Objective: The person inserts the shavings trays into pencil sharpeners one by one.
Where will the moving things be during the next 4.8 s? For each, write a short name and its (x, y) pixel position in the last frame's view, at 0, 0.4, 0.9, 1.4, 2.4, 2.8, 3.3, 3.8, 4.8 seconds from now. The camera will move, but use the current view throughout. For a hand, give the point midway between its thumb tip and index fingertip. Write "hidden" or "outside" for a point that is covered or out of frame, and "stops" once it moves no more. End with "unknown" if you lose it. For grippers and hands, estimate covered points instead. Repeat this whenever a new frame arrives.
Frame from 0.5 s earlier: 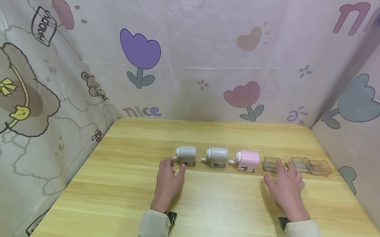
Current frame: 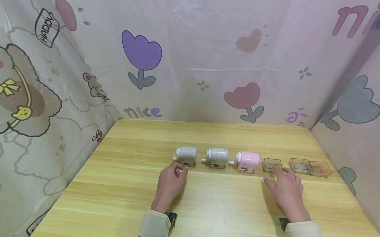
clear grey shavings tray: (273, 165) (273, 165) (272, 172) (271, 173) (270, 177) (268, 180) (265, 178) (262, 179) (250, 186)
left hand: (181, 171) (182, 172) (182, 172) (182, 172) (183, 173) (182, 173) (180, 171) (178, 167) (177, 164)
right hand: (267, 172) (267, 173) (270, 178) (269, 178) (271, 177) (269, 180) (269, 181) (265, 184) (252, 190)

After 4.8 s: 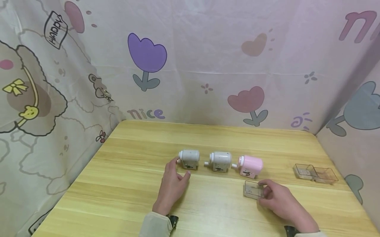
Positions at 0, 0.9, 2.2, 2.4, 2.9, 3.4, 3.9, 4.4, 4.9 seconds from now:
grey pencil sharpener: (190, 159) (190, 159) (189, 163) (190, 164) (193, 167) (198, 172) (200, 174) (202, 175) (202, 176)
clear grey shavings tray: (254, 190) (246, 190) stops
left hand: (180, 166) (186, 165) (181, 167) (182, 166) (186, 170) (191, 173) (192, 173) (194, 174) (195, 175)
right hand: (256, 195) (247, 193) (247, 193) (247, 193) (248, 193) (248, 193) (248, 193) (247, 193) (245, 193)

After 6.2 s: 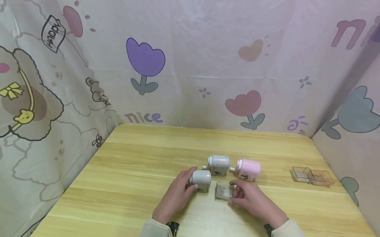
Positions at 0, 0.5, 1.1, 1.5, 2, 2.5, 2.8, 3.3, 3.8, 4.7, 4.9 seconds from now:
clear grey shavings tray: (224, 191) (220, 191) (218, 191) (215, 191) (214, 190) stops
right hand: (226, 194) (221, 195) (219, 194) (216, 195) (215, 194) stops

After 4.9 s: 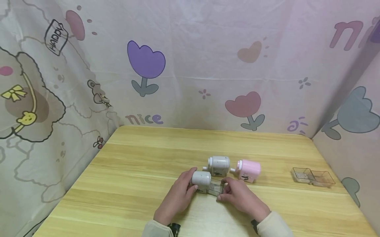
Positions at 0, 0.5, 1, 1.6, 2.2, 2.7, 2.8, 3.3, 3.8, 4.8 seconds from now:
right hand: (215, 192) (213, 190) (212, 190) (211, 192) (211, 192) (208, 191) stops

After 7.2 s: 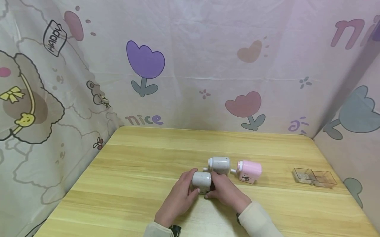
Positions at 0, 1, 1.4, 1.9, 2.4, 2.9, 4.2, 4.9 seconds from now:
grey pencil sharpener: (202, 182) (191, 172) stops
left hand: (194, 180) (182, 171) (181, 167) (205, 196) (207, 204) stops
right hand: (203, 190) (209, 199) (219, 201) (248, 196) (284, 178) (292, 179) (300, 181) (303, 179)

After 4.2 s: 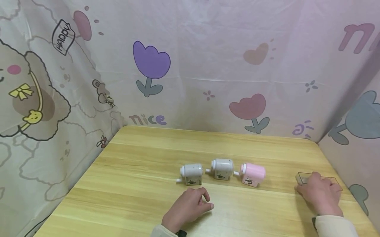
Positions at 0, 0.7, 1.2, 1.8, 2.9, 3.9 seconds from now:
clear grey shavings tray: (306, 180) (305, 180) (301, 178) (300, 178) (292, 180) (274, 194)
right hand: (304, 185) (307, 183) (308, 179) (304, 181) (296, 183) (277, 198)

